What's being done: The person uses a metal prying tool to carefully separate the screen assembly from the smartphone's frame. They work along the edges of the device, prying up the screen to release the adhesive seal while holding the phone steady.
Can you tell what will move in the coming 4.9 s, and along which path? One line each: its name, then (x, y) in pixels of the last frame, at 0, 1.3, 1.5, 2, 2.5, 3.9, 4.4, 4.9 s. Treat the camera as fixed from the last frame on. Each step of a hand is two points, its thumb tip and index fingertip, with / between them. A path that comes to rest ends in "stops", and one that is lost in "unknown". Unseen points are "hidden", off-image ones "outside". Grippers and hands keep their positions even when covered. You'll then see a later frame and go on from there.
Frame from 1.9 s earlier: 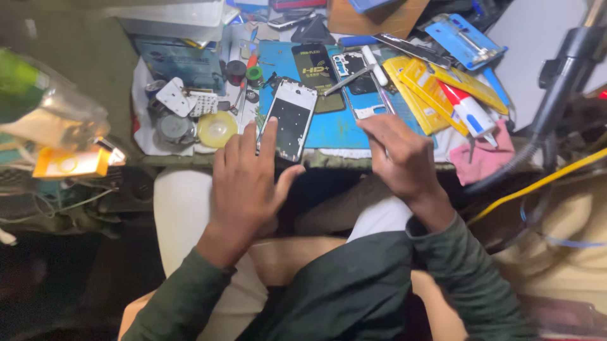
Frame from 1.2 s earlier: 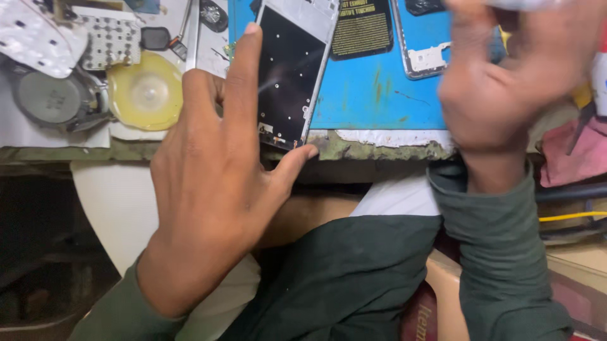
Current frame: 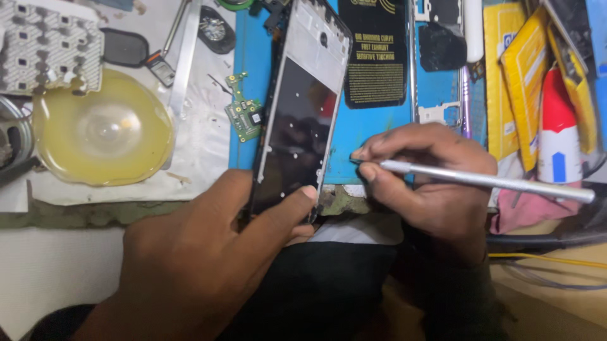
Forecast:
black and silver smartphone frame: (302, 114) (319, 123) stops
silver metal prying tool: (474, 179) (458, 169) (461, 161) (460, 163) (458, 171) (460, 182) (458, 190) (458, 192)
left hand: (304, 236)/(310, 188) (297, 242)/(301, 220) (301, 234)/(301, 221) (300, 235)/(291, 229) (299, 236)/(292, 227) (301, 236)/(306, 215) (302, 234)/(303, 218) (301, 236)/(301, 219)
right hand: (366, 165)/(379, 148) (363, 141)/(380, 134) (360, 139)/(375, 132) (365, 139)/(382, 134) (359, 149)/(373, 141) (360, 164)/(373, 157) (358, 172)/(371, 169) (356, 175)/(368, 169)

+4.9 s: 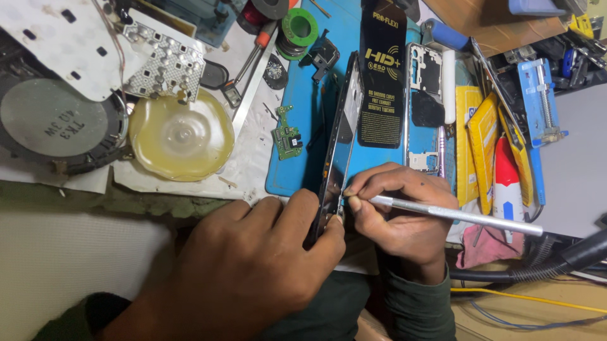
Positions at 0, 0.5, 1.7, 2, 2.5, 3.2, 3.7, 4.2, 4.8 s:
silver metal prying tool: (443, 212) (444, 211) (448, 198) (452, 198) (451, 188) (451, 177) (457, 151) (457, 134) (458, 120)
left hand: (315, 241)/(315, 226) (317, 240)/(317, 225) (319, 241)/(322, 225) (319, 237)/(319, 226) (317, 240)/(316, 227) (317, 239)/(313, 230) (318, 237)/(323, 222) (316, 235)/(323, 219) (312, 232)/(322, 215)
right hand: (355, 197)/(366, 192) (351, 195)/(362, 189) (358, 181)/(371, 177) (362, 184)/(375, 180) (362, 172)/(373, 163) (364, 167)/(379, 159) (366, 146)/(380, 137) (369, 125)/(379, 115) (375, 111)/(388, 102)

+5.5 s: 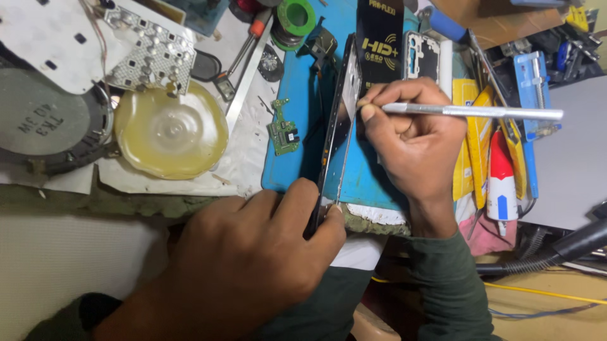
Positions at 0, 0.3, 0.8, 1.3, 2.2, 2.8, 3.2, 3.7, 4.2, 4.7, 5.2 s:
black and silver smartphone frame: (340, 133) (340, 134) (341, 134) (341, 132) (339, 134) (340, 135) (339, 134) (332, 138) (313, 143) (317, 141) (325, 137)
silver metal prying tool: (460, 111) (461, 112) (460, 119) (459, 120) (460, 122) (456, 130) (459, 126) (464, 141) (436, 222) (437, 221) (432, 215)
left hand: (316, 229)/(314, 218) (316, 228)/(315, 215) (316, 227)/(317, 215) (316, 228)/(318, 214) (314, 229)/(318, 217) (314, 228)/(321, 214) (310, 229)/(318, 213) (306, 229)/(322, 207) (297, 249)/(316, 216) (303, 253)/(312, 214) (312, 253)/(320, 207)
right hand: (369, 108)/(381, 101) (370, 110)/(382, 99) (375, 114)/(388, 105) (373, 114)/(386, 105) (369, 124)/(380, 116) (363, 132)/(376, 130) (368, 123)/(379, 115) (380, 118)/(394, 112) (340, 207)/(358, 192) (344, 201)/(358, 191) (349, 197)/(363, 191)

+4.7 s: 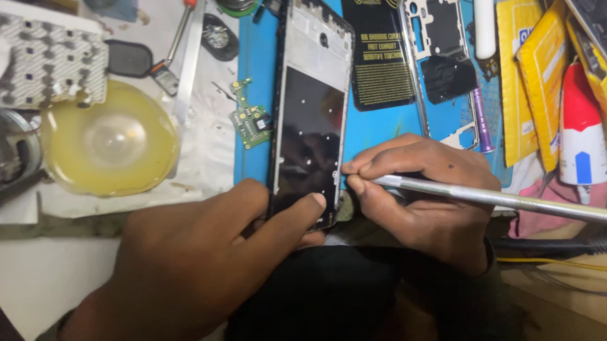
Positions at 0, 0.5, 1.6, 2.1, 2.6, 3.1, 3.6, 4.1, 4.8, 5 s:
black and silver smartphone frame: (310, 114) (314, 107) (321, 105) stops
silver metal prying tool: (479, 195) (474, 186) (460, 172) (461, 174) (458, 164) (463, 182) (462, 176) (465, 179) (465, 181) (473, 175)
left hand: (307, 244)/(312, 200) (315, 245)/(318, 193) (314, 228)/(324, 195) (315, 229)/(323, 196) (316, 231)/(324, 196) (314, 229)/(323, 199) (313, 228)/(327, 199) (317, 227)/(324, 199) stops
right hand: (357, 179)/(371, 167) (367, 172)/(381, 164) (359, 161)/(371, 151) (356, 161)/(368, 152) (361, 152)/(371, 143) (359, 174)/(368, 168) (365, 162)/(374, 156) (361, 164)/(370, 162) (364, 170)/(375, 165) (369, 175)/(380, 170)

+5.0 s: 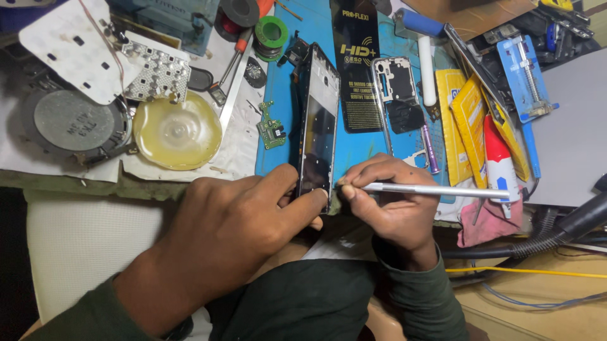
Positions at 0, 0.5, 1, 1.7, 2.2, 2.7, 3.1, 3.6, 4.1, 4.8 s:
silver metal prying tool: (424, 189) (424, 195) (423, 199) (422, 194) (423, 197) (438, 189) (427, 182) (431, 173) (425, 164) (414, 187)
left hand: (312, 221)/(317, 198) (306, 220)/(318, 198) (307, 221)/(315, 202) (308, 220)/(317, 197) (305, 220)/(318, 199) (312, 225)/(316, 201) (312, 225)/(317, 200) (311, 223)/(317, 200) (312, 222)/(313, 203) (308, 213)/(305, 208)
right hand: (348, 190)/(357, 185) (348, 194)/(357, 190) (345, 189)/(356, 185) (345, 183)/(355, 178) (343, 189)/(353, 183) (379, 181)/(385, 170) (363, 175)/(374, 158) (361, 175)/(365, 165) (357, 177)/(363, 165) (344, 186)/(354, 178)

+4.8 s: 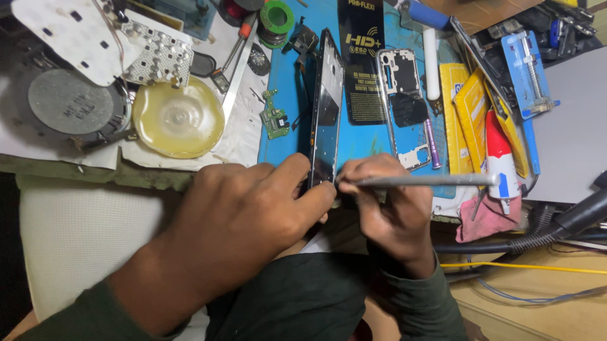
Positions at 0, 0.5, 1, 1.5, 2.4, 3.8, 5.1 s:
black and silver smartphone frame: (326, 116) (325, 116) (325, 116) (325, 118) (321, 116) (314, 126) (319, 120)
silver metal prying tool: (417, 181) (416, 171) (423, 181) (427, 166) (478, 170) (368, 227) (392, 153)
left hand: (310, 206)/(308, 200) (314, 210)/(315, 195) (311, 208)/(311, 198) (315, 212)/(313, 197) (317, 218)/(321, 190) (311, 228)/(312, 195) (314, 216)/(318, 189)
right hand: (346, 180)/(357, 172) (346, 173)/(359, 163) (345, 187)/(359, 177) (350, 172)/(365, 162) (389, 152)/(407, 147) (347, 188)/(348, 166) (372, 101)/(366, 94)

